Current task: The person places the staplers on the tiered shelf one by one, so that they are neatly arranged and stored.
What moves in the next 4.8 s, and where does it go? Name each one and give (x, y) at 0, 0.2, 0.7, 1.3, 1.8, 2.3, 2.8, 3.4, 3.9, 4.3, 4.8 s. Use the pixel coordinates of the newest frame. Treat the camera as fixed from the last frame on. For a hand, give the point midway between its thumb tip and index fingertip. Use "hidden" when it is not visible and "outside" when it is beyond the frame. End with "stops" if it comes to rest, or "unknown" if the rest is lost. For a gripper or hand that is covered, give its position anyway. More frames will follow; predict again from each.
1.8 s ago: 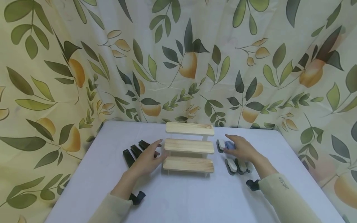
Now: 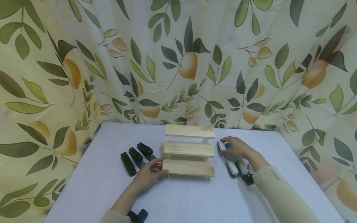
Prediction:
small white stapler: (221, 147) (221, 147) (221, 148) (222, 146) (224, 140) (223, 135) (222, 131) (217, 128) (210, 126) (204, 124) (197, 124)
right hand: (226, 146) (225, 147) (226, 148) (226, 145) (227, 140) (227, 135) (226, 132) (221, 129) (213, 127) (207, 125) (200, 124)

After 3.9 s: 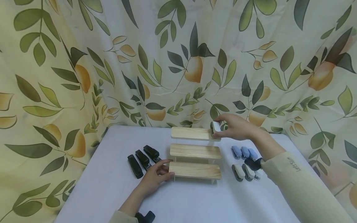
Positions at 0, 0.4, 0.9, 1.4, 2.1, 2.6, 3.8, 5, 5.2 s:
small white stapler: (215, 128) (209, 127) (202, 127) (194, 126) (184, 127) (180, 128) (178, 128) stops
right hand: (219, 129) (213, 127) (206, 127) (197, 126) (187, 129) (183, 129) (181, 128) (182, 128) (185, 128)

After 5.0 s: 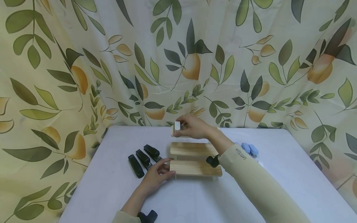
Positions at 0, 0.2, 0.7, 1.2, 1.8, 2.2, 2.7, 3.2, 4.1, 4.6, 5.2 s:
small blue stapler: (235, 148) (235, 148) (235, 148) (235, 148) (235, 148) (235, 148) (235, 148) (235, 148) (236, 147) (235, 142) (233, 139)
right hand: (181, 127) (184, 127) (201, 124) (216, 124) (229, 126) (234, 133) (237, 141) (240, 145) (239, 146) (239, 142) (236, 139)

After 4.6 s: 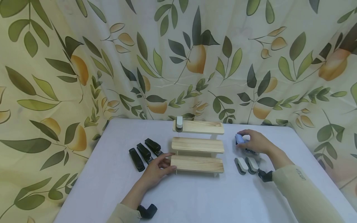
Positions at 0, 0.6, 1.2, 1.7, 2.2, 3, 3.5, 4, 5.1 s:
small blue stapler: (239, 140) (238, 137) (237, 131) (235, 126) (229, 124) (218, 123) (211, 123) (203, 122) (193, 124)
right hand: (242, 139) (240, 136) (240, 130) (238, 125) (232, 123) (221, 121) (215, 122) (207, 122) (197, 124)

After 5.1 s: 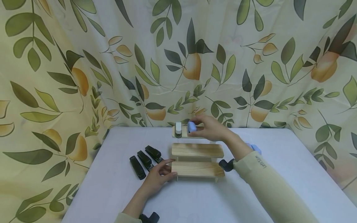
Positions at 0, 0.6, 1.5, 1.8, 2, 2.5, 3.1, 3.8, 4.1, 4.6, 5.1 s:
right hand: (195, 128) (194, 129) (193, 130) (193, 129) (193, 129) (194, 128) (203, 125) (216, 123) (221, 124) (231, 126) (238, 131)

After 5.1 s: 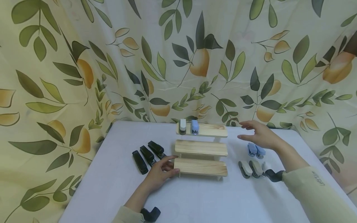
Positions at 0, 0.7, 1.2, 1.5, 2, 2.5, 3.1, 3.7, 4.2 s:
small blue stapler: (252, 149) (252, 149) (252, 149) (252, 149) (252, 148) (252, 148) (252, 148) (250, 145) (248, 143)
right hand: (244, 130) (250, 139) (254, 144) (255, 146) (256, 147) (256, 148) (255, 148) (253, 145) (250, 142)

